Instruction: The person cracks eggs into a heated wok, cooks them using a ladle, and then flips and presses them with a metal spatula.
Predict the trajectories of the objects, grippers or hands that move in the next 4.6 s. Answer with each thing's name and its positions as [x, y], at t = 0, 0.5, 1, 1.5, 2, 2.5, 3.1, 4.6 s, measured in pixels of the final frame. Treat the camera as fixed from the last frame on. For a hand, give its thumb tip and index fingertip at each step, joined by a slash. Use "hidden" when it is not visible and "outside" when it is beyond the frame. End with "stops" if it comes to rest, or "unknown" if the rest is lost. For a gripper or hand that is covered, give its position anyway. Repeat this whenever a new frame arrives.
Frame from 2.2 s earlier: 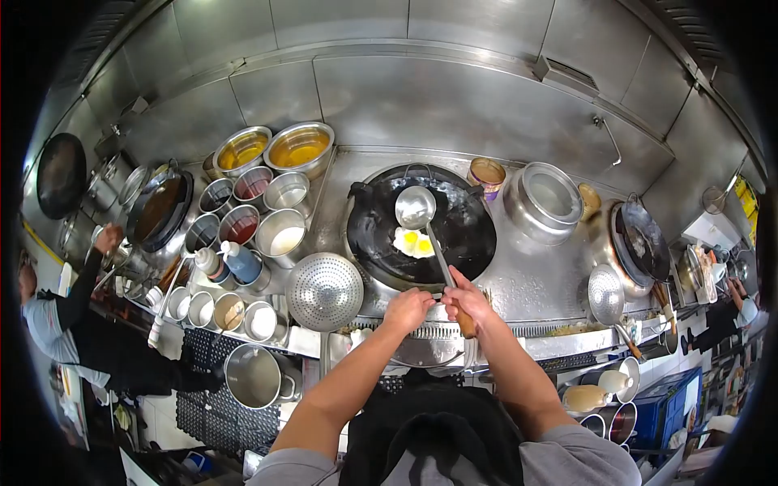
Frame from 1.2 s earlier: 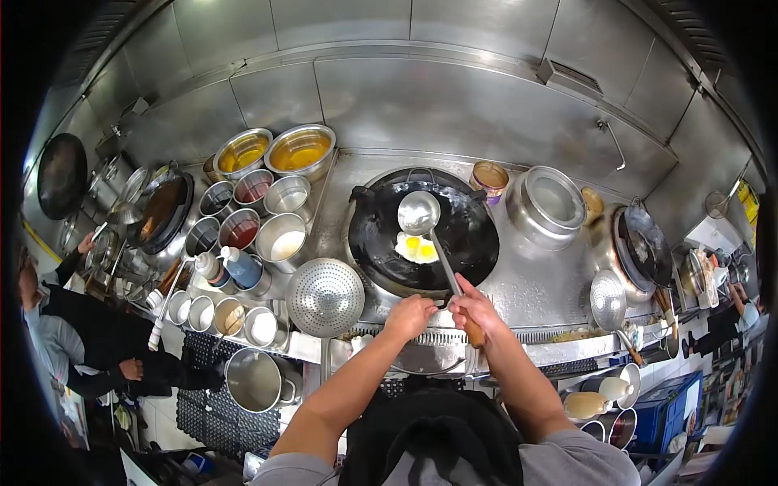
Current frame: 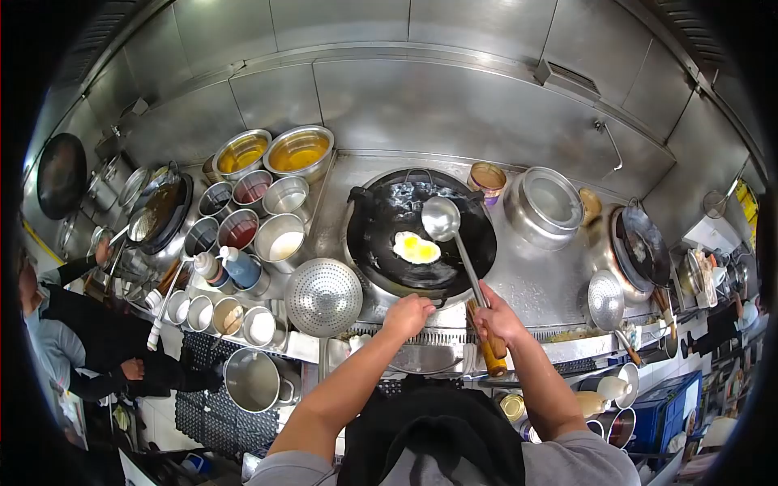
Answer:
steel ladle with wooden handle: [462, 250] [436, 246] [470, 247] [430, 242] [467, 251] [433, 245] [470, 247] [436, 245]
right hand: [477, 315]/[479, 283] [442, 291]/[449, 270] [478, 308]/[484, 277] [439, 287]/[444, 268] [478, 314]/[482, 282] [440, 289]/[446, 269] [472, 305]/[478, 277] [451, 299]/[455, 273]

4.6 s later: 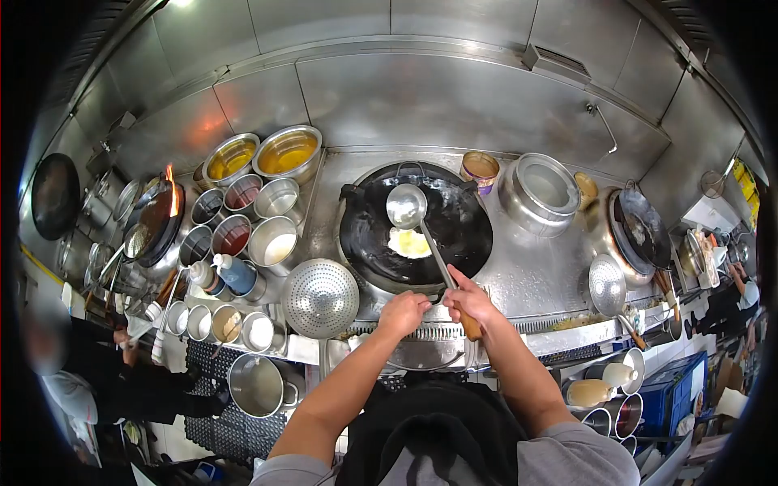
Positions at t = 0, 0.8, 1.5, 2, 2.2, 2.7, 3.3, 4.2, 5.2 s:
steel ladle with wooden handle: [429, 239] [432, 242] [465, 240] [428, 242] [440, 249] [446, 242] [466, 244] [443, 244] [438, 245]
left hand: [428, 304]/[425, 304] [430, 303]/[427, 304] [442, 304]/[440, 302] stops
right hand: [447, 294]/[450, 267] [443, 286]/[447, 265] [474, 301]/[478, 269] [452, 289]/[450, 267] [475, 304]/[470, 277] [455, 297]/[459, 271] [490, 308]/[486, 275] [480, 301]/[473, 274] [471, 299]/[464, 272]

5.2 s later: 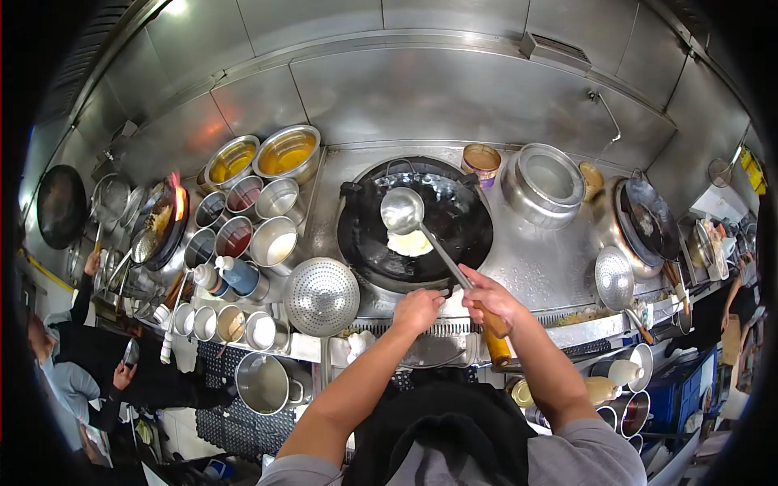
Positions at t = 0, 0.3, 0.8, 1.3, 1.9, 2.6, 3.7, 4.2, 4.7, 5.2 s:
steel ladle with wooden handle: [433, 242] [467, 236] [429, 240] [469, 235] [427, 239] [434, 238] [430, 235] [443, 217] [425, 213] [428, 220]
left hand: [443, 299]/[440, 299] [442, 299]/[441, 300] [440, 301]/[439, 301] [441, 301]/[439, 301] [441, 300]/[440, 301] [443, 301]/[440, 302] [439, 302]/[437, 302] [434, 298]/[432, 299] [432, 300]/[432, 300] [427, 300]/[427, 298]
right hand: [466, 297]/[460, 269] [484, 294]/[483, 260] [452, 284]/[451, 263] [488, 296]/[487, 260] [459, 288]/[456, 264] [450, 282]/[452, 259] [448, 287]/[449, 263] [479, 272]/[468, 240] [485, 249]/[459, 220] [503, 235]/[474, 226]

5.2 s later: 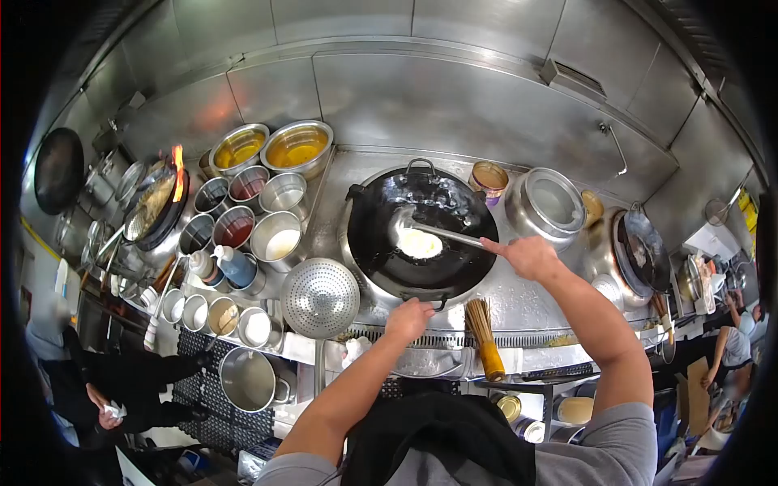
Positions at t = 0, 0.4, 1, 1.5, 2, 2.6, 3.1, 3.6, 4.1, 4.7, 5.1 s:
steel ladle with wooden handle: [444, 233] [459, 240] [456, 246] [527, 272] [461, 264] [454, 262] [477, 268] [467, 281] [451, 285] [463, 259] [496, 291]
fried eggs: [419, 243] [435, 245] [425, 242] [419, 240] [419, 240] [419, 240] [419, 240] [415, 230] [409, 228] [416, 241] [416, 241]
left hand: [431, 312]/[431, 309] [415, 309]/[414, 307] [422, 310]/[420, 307] [425, 310]/[424, 308] [439, 311]/[437, 311] [438, 310]/[435, 312] [438, 311]/[435, 313] [439, 308]/[437, 308] [440, 308]/[439, 307] [436, 313]/[436, 308] [433, 315]/[435, 307]
right hand: [514, 256]/[488, 244] [535, 255]/[509, 247] [530, 287]/[509, 268] [529, 359]/[540, 324] [457, 328]/[472, 298] [447, 322]/[463, 291] [475, 346]/[489, 313] [490, 357]/[494, 323] [461, 352]/[468, 323] [480, 345]/[487, 305] [499, 390]/[516, 355]

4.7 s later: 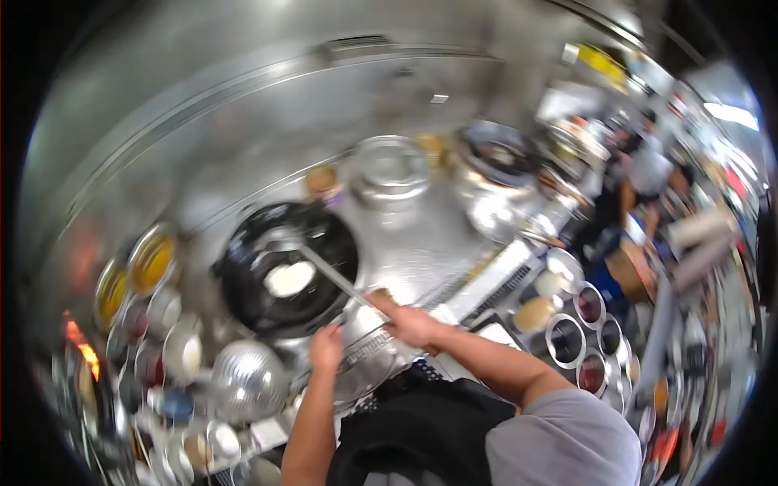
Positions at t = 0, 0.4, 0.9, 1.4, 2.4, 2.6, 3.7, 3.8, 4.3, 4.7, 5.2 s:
steel ladle with wooden handle: [328, 271] [374, 278] [443, 288] [432, 299] [434, 311] stops
left hand: [339, 330]/[337, 325] [338, 333]/[336, 326] [355, 368]/[353, 350] [402, 390]/[392, 385] [438, 362]/[437, 359] [435, 355]/[434, 355] [418, 385]/[414, 388] [408, 391]/[405, 392] [413, 396]/[411, 394] [432, 390]/[432, 386] [375, 473]/[370, 467]
right hand: [389, 333]/[370, 297] [437, 356]/[428, 320] [479, 353]/[480, 324] [482, 349]/[469, 323] [649, 300]/[652, 299] [652, 289]/[657, 287] [530, 405]/[523, 401] [524, 402]/[519, 397] [514, 398]/[506, 391] [505, 375]/[496, 361] [471, 355]/[469, 334]

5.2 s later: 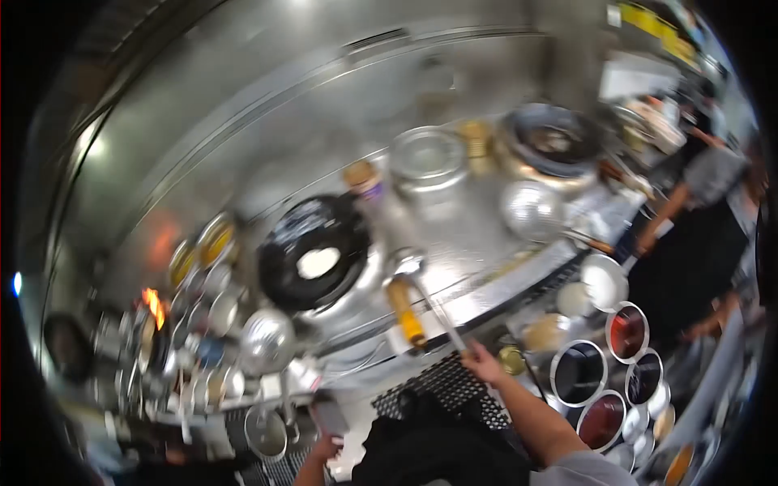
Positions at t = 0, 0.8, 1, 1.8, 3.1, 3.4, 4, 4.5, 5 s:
steel ladle with wooden handle: [434, 306] [341, 258] [353, 259] [383, 256] [354, 264] [344, 273] [341, 254] [321, 247] [328, 249]
left hand: [342, 446]/[342, 440] [128, 377]/[137, 385] [137, 363]/[154, 385] [175, 317]/[210, 371] [160, 308]/[187, 370] [162, 302]/[179, 344] [284, 319]/[288, 315] [316, 309]/[317, 312] [309, 311]/[312, 313]
right hand: [462, 362]/[470, 340] [367, 336]/[375, 313] [375, 336]/[382, 311] [415, 333]/[415, 303] [393, 337]/[388, 311] [381, 339]/[382, 308] [378, 326]/[377, 311] [342, 294]/[342, 274] [348, 293]/[347, 265]

